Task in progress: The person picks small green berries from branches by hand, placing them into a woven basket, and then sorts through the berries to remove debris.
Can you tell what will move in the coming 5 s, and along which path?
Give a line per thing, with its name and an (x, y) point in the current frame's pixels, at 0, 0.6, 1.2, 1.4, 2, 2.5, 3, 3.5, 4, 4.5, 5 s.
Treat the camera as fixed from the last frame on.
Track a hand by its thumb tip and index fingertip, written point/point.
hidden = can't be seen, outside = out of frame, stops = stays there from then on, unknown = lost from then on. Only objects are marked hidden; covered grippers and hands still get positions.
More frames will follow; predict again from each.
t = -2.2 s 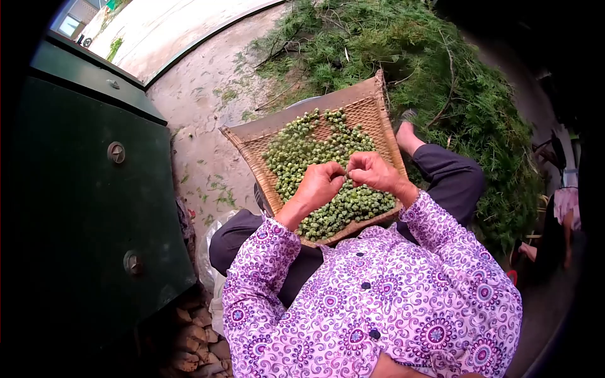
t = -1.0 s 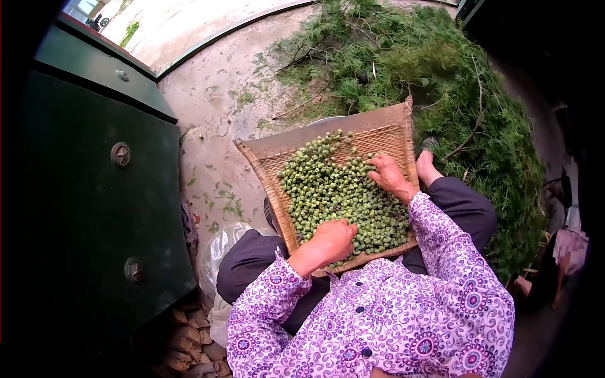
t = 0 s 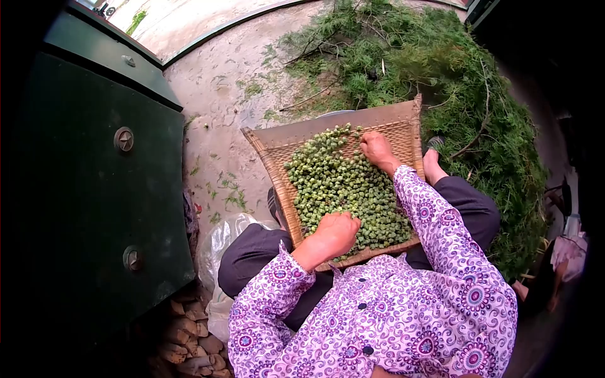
pile of small green berries: (346, 189) (340, 188) (340, 188) (358, 195) (360, 230) (360, 230) (345, 207) (356, 206) (360, 204) (356, 200) (376, 205)
left hand: (351, 237)/(349, 228) (343, 233)/(347, 229) (342, 209)/(338, 190) (338, 207)/(334, 188) (371, 201)/(372, 199) (345, 194)/(343, 183) (326, 178)/(327, 170) (351, 180)/(350, 175) (356, 180)/(355, 175) (359, 178)/(356, 173) (418, 212)/(417, 198)
right hand: (362, 144)/(366, 142) (358, 143)/(363, 143) (400, 151)/(402, 147) (392, 174)/(396, 170) (378, 206)/(377, 205) (371, 181)/(367, 162) (332, 194)/(333, 178) (375, 221)/(379, 205) (394, 193)/(395, 188) (383, 179)/(384, 179) (421, 211)/(416, 210)

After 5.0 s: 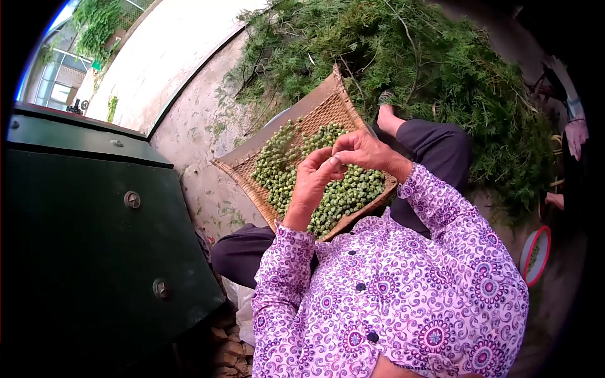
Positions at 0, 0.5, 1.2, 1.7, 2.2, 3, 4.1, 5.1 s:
left hand: (336, 160)/(338, 150) (358, 163)/(359, 159) (346, 161)/(343, 156) (343, 158)/(346, 157) (333, 161)/(333, 161) (345, 134)/(337, 121) (339, 150)/(337, 145) (337, 142)/(332, 137)
right hand: (337, 158)/(336, 160) (383, 125)/(381, 127) (366, 86)/(366, 78) (362, 90)/(364, 85) (355, 114)/(353, 103) (341, 127)/(339, 130) (367, 67)/(362, 71) (355, 76)/(351, 87)

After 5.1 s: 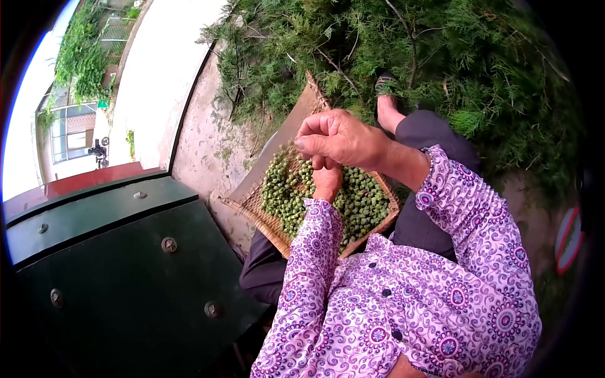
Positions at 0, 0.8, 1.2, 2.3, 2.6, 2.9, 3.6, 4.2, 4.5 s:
pile of small green berries: (311, 194) (311, 194) (311, 194) (311, 194) (311, 194) (311, 194) (311, 194) (315, 204) (323, 199)
left hand: (335, 157)/(330, 151) (309, 194)/(307, 193) (297, 200)/(298, 192) (335, 190)/(336, 188) (317, 206)/(316, 206) (323, 212)/(322, 210) (332, 221)/(331, 215) (315, 219)/(302, 210) (296, 211)/(281, 207)
right hand: (297, 143)/(301, 150) (304, 186)/(308, 193) (306, 200)/(312, 203) (306, 164)/(308, 171) (313, 191)/(313, 186) (332, 216)/(329, 209) (332, 218)/(334, 218) (351, 88)/(347, 51) (332, 125)/(319, 92)

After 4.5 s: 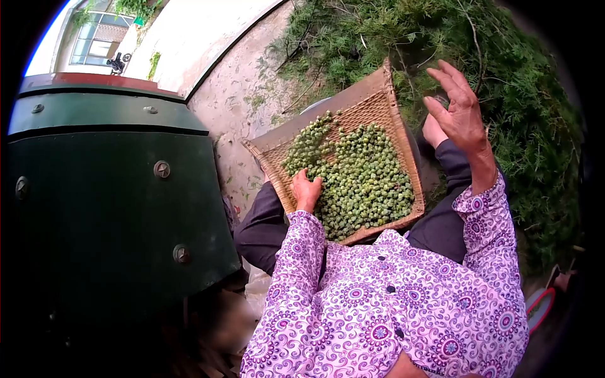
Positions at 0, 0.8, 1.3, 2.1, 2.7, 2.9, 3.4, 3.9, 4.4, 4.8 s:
pile of small green berries: (348, 177) (338, 168) (351, 179) (357, 169) (352, 194) (352, 194) (352, 194) (343, 184) stops
left hand: (320, 177)/(305, 168) (374, 179)/(372, 167) (338, 220)/(338, 208) (362, 182)/(356, 175) (355, 194)/(357, 189) (350, 195)/(350, 194) (322, 191)/(323, 176) (294, 166)/(297, 160) (267, 164)/(274, 158) (198, 164)/(205, 156)
right hand: (431, 98)/(434, 69) (405, 109)/(404, 81) (406, 118)/(404, 91) (393, 126)/(390, 100) (355, 186)/(353, 185) (354, 185)/(355, 186) (375, 184)/(373, 180) (378, 190)/(377, 188) (395, 145)/(396, 146) (382, 117)/(378, 88)

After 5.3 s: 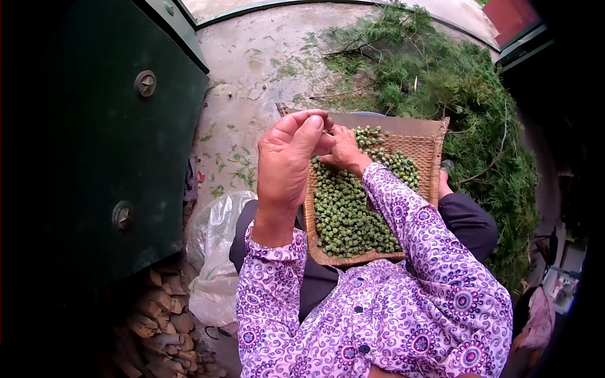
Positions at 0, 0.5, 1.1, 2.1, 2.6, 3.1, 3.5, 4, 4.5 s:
pile of small green berries: (352, 195) (365, 198) (362, 198) (354, 200) (363, 204) (363, 204) (363, 204) (358, 205) (358, 204)
left hand: (312, 118)/(323, 113) (334, 123)/(343, 121) (326, 127)/(333, 125) (331, 129)/(340, 128) (335, 132)/(342, 128) (390, 179)/(391, 175) (377, 222)/(382, 211) (361, 165)/(361, 155) (362, 164)/(363, 154)
right hand: (322, 158)/(323, 138) (389, 204)/(394, 195) (392, 165)/(398, 164) (336, 168)/(344, 169) (352, 171)/(354, 175) (391, 185)/(392, 186) (474, 171)/(475, 166) (352, 178)/(348, 173) (359, 173)/(359, 173)

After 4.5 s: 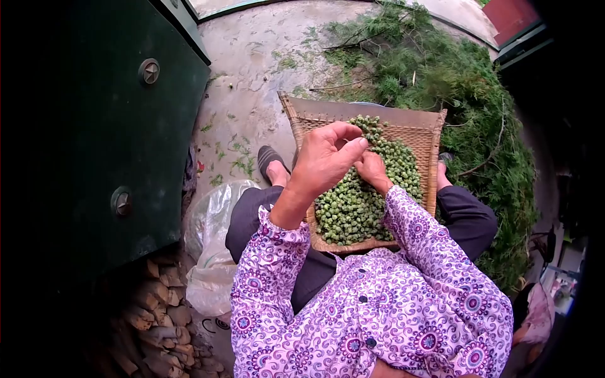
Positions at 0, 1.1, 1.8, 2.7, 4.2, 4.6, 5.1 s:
pile of small green berries: (357, 190) (371, 181) (373, 173) (373, 173) (368, 193) stops
left hand: (363, 142)/(363, 133) (360, 134)/(359, 128) (359, 150)/(354, 138) (331, 169)/(336, 160) (336, 168)/(335, 162) (335, 166)/(334, 161) (344, 170)/(344, 169)
right hand: (358, 161)/(358, 161) (347, 158)/(355, 134) (371, 120)/(371, 119) (369, 121)/(370, 118) (369, 158)/(367, 153) (370, 162)/(374, 161) (372, 163)/(372, 159)

